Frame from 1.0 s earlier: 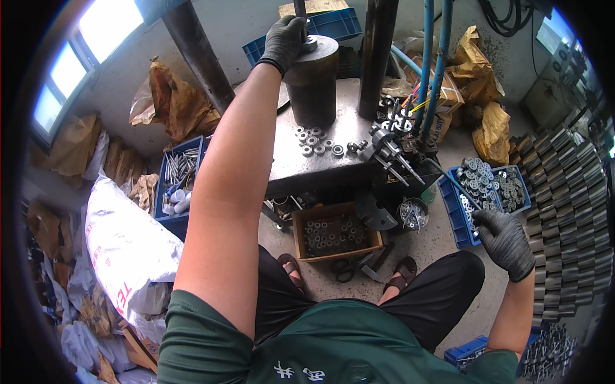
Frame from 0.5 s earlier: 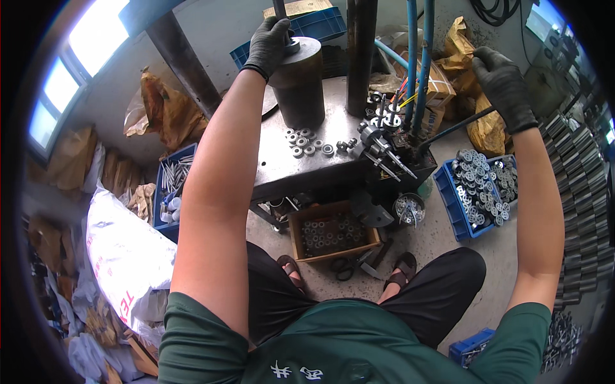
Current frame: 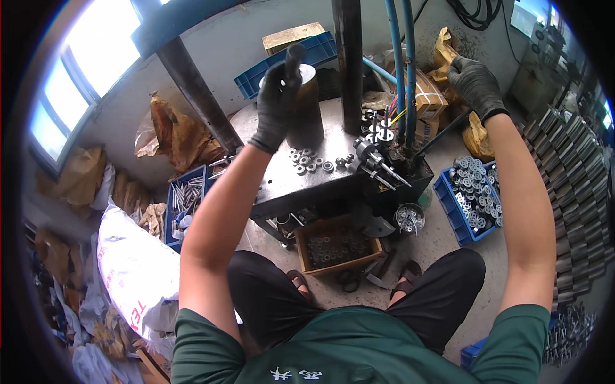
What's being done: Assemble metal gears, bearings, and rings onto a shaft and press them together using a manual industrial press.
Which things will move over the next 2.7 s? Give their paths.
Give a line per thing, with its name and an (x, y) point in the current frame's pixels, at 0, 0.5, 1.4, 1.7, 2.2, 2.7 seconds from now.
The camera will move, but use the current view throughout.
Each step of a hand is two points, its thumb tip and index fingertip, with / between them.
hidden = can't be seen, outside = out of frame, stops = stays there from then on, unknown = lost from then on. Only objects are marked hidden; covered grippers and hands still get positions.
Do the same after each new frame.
steel shaft with rotor and bearing: (288, 84) (313, 215) (316, 225) (347, 234) (333, 217) (269, 215)
metal pressing sleeve tube: (293, 60) (289, 176) stops
press control lever with ball knob: (448, 130) (445, 169) (453, 180) stops
left hand: (296, 77)/(293, 66) (301, 188)/(308, 196) (305, 200)/(313, 207) (345, 230)/(350, 218) (335, 219)/(334, 203) (257, 203)/(260, 207)
right hand: (451, 66)/(455, 65) (463, 153)/(464, 145) (354, 257)/(352, 252) (362, 226)/(345, 230) (365, 218)/(347, 234) (354, 232)/(343, 242)

